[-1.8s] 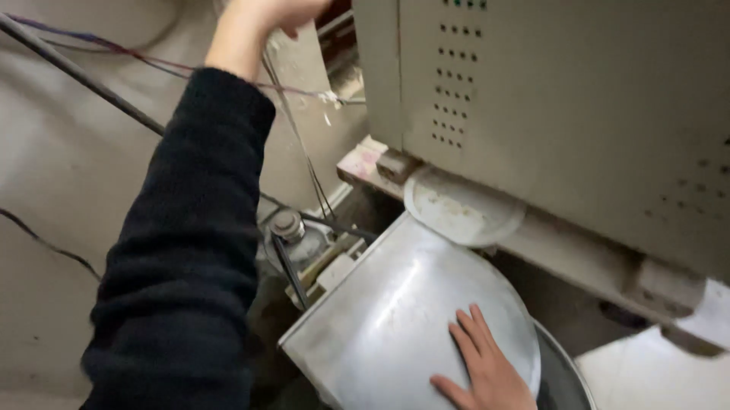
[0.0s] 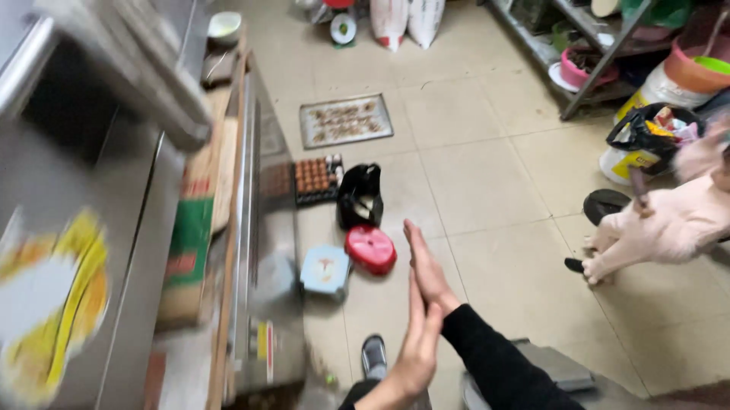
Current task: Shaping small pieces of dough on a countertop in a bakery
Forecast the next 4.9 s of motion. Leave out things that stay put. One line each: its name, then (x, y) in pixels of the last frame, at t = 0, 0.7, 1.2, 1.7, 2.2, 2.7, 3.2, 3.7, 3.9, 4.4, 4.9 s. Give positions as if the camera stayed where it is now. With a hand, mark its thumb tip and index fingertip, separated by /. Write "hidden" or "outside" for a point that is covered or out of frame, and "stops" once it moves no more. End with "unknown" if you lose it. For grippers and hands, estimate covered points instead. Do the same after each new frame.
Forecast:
left hand: (433, 304)/(413, 268) (463, 56)/(455, 57) outside/(468, 1) outside outside outside outside outside outside outside outside
right hand: (415, 231)/(405, 220) (453, 60)/(444, 60) outside outside outside outside outside outside outside outside outside

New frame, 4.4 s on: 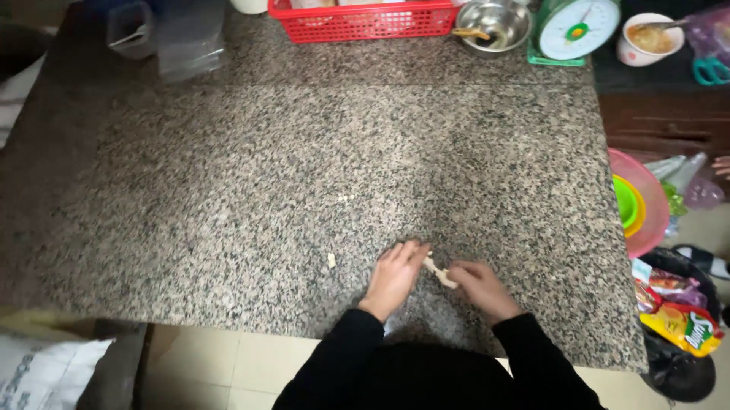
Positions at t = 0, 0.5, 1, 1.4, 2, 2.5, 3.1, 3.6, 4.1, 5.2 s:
pale dough lump: (439, 272) (410, 262) (420, 268) (407, 276) stops
tiny dough ball: hidden hidden hidden hidden (384, 263) (404, 264) (396, 268) (389, 272) hidden hidden
left hand: (419, 264)/(427, 251) (403, 271)/(394, 251) (412, 269)/(415, 265) (391, 266)/(394, 266) (381, 267)/(386, 261) (405, 273)/(405, 263) (386, 273)/(388, 274) (390, 279)/(394, 275) (400, 274)/(400, 266) (397, 275)/(400, 272)
right hand: (448, 267)/(447, 272) (425, 258)/(418, 257) (422, 266)/(406, 256) (415, 279)/(408, 281) (422, 265)/(423, 247) (408, 267)/(402, 250) (418, 267)/(410, 249) (429, 261)/(432, 253) (411, 261)/(405, 253) (401, 273)/(397, 256)

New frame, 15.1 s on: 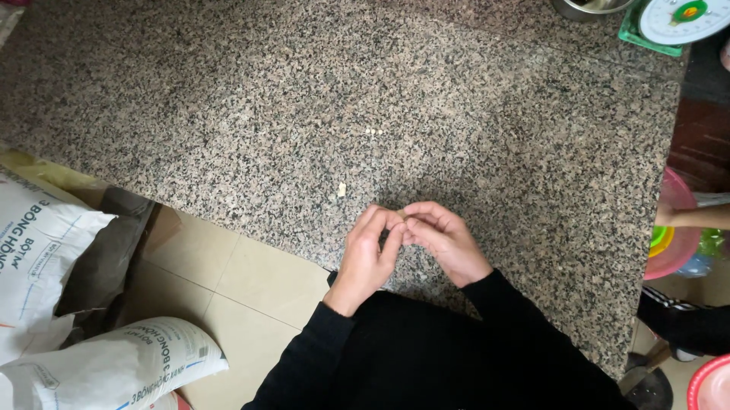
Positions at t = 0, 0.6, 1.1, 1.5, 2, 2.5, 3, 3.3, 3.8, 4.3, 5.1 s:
small dough scrap: (341, 189) (341, 189) (341, 189) (341, 189) (341, 189) (341, 189) (341, 189) (341, 189) (341, 189) (341, 189) (373, 213)
tiny dough ball: (404, 221) (403, 225) (407, 223) (403, 228) (387, 211) (352, 140) (360, 135) stops
left hand: (403, 227)/(402, 230) (399, 228)/(402, 229) (404, 231)/(408, 222) (400, 231)/(405, 225) (382, 212)/(387, 207) (350, 146)/(348, 145) (356, 138)/(357, 136) (356, 134)/(358, 136) (358, 140)/(361, 134) (345, 180)/(350, 177) (367, 211)/(371, 212)
right hand: (407, 222)/(401, 208) (407, 224)/(399, 211) (410, 219)/(403, 209) (405, 225)/(399, 214) (391, 212)/(391, 203) (419, 215)/(424, 211) (421, 233)/(433, 226) (421, 233)/(429, 226) (422, 235)/(430, 229) (420, 234)/(430, 229) (376, 215)/(377, 205)

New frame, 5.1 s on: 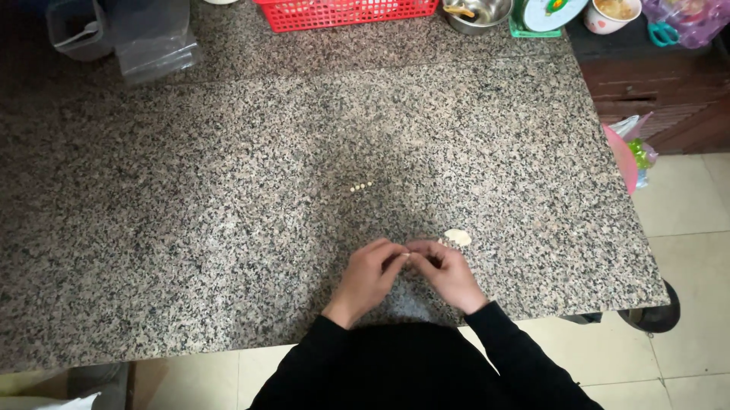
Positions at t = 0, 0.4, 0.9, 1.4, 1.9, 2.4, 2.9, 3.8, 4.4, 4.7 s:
small dough scrap: (406, 254) (409, 262) (416, 277) stops
tiny dough ball: hidden hidden (400, 252) (418, 247) (410, 221) (397, 207) (387, 203) (391, 212) (395, 217) (400, 223)
left hand: (406, 255)/(409, 255) (402, 250)/(404, 253) (398, 250)/(402, 242) (413, 248)/(420, 243) (405, 217)/(410, 219) (396, 203)/(401, 198) (384, 201)/(388, 198) (386, 210)/(390, 207) (392, 219)/(395, 215) (395, 221)/(396, 220)
right hand: (409, 254)/(403, 245) (413, 262)/(410, 266) (417, 271)/(416, 269) (415, 255)/(414, 258) (406, 226)/(405, 222) (401, 210)/(399, 210) (390, 207)/(388, 205) (396, 213)/(394, 206) (397, 217)/(397, 212) (401, 222)/(400, 213)

